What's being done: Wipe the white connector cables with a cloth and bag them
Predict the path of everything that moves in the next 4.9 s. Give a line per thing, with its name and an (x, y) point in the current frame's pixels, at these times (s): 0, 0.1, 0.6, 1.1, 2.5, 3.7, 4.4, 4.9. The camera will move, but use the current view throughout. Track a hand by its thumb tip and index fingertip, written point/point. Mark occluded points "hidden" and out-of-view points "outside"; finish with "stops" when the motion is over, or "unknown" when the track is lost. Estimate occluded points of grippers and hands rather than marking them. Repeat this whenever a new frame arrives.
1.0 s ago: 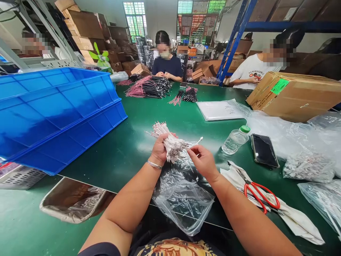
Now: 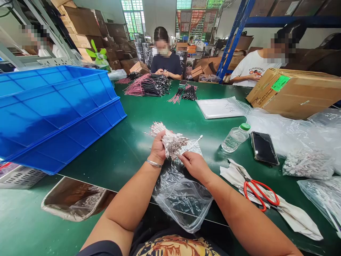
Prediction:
bundle of white connector cables: (168, 140) (168, 140) (170, 140) (170, 140) (185, 157) (170, 144) stops
right hand: (179, 156)/(182, 164) (179, 156)/(182, 163) (178, 155)/(178, 162) (178, 156)/(177, 163) (179, 145)/(175, 143) (194, 143)/(193, 139) (197, 142)/(198, 143) (179, 152)/(182, 139)

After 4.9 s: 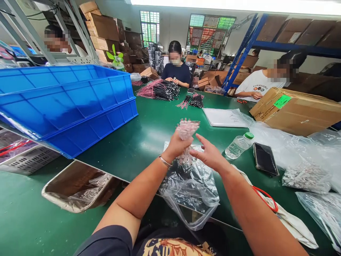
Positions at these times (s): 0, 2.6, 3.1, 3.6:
bundle of white connector cables: (185, 140) hidden (207, 161) (196, 225)
clear plastic bag: (189, 185) (199, 167) (224, 206) outside
left hand: (196, 141)/(195, 131) (226, 241)/(226, 233) outside (202, 246)/(192, 176)

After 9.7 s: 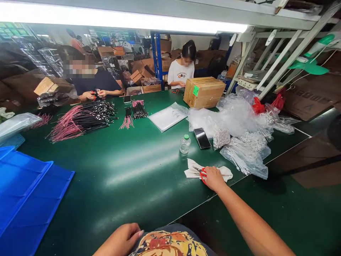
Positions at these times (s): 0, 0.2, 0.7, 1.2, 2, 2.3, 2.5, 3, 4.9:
red-handled scissors: (202, 173) (203, 173) (211, 175) (207, 179) (217, 158) (215, 157) stops
white cloth: (196, 171) (196, 171) (202, 170) (198, 173) (98, 217) (118, 180) (72, 190) (166, 194) (96, 162)
left hand: (142, 235)/(137, 246) (174, 204)/(175, 203) (211, 191)/(208, 176) (206, 190)/(205, 176) (104, 220)/(109, 208) (108, 195)/(115, 186) (85, 181)/(90, 172) (151, 201)/(161, 197) (107, 149)/(106, 149)
right hand: (203, 174)/(204, 170) (205, 174)/(206, 170) (209, 173)/(208, 172) (204, 177)/(204, 178) (212, 160)/(214, 159) unknown

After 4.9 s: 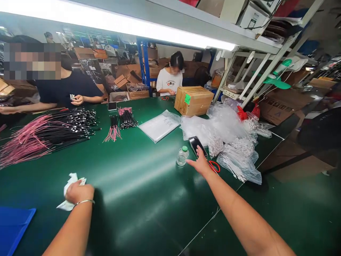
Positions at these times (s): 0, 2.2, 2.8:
white cloth: (71, 191) (118, 206) (268, 212)
left hand: (89, 171)/(87, 172) (138, 195)/(141, 188) (270, 221)/(279, 220)
right hand: (187, 160)/(197, 146) (239, 183)/(235, 180) outside

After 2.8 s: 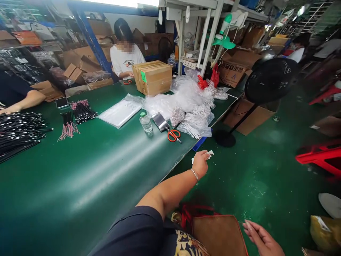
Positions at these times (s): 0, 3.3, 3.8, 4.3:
blue plastic bin of cables: hidden hidden outside (47, 225)

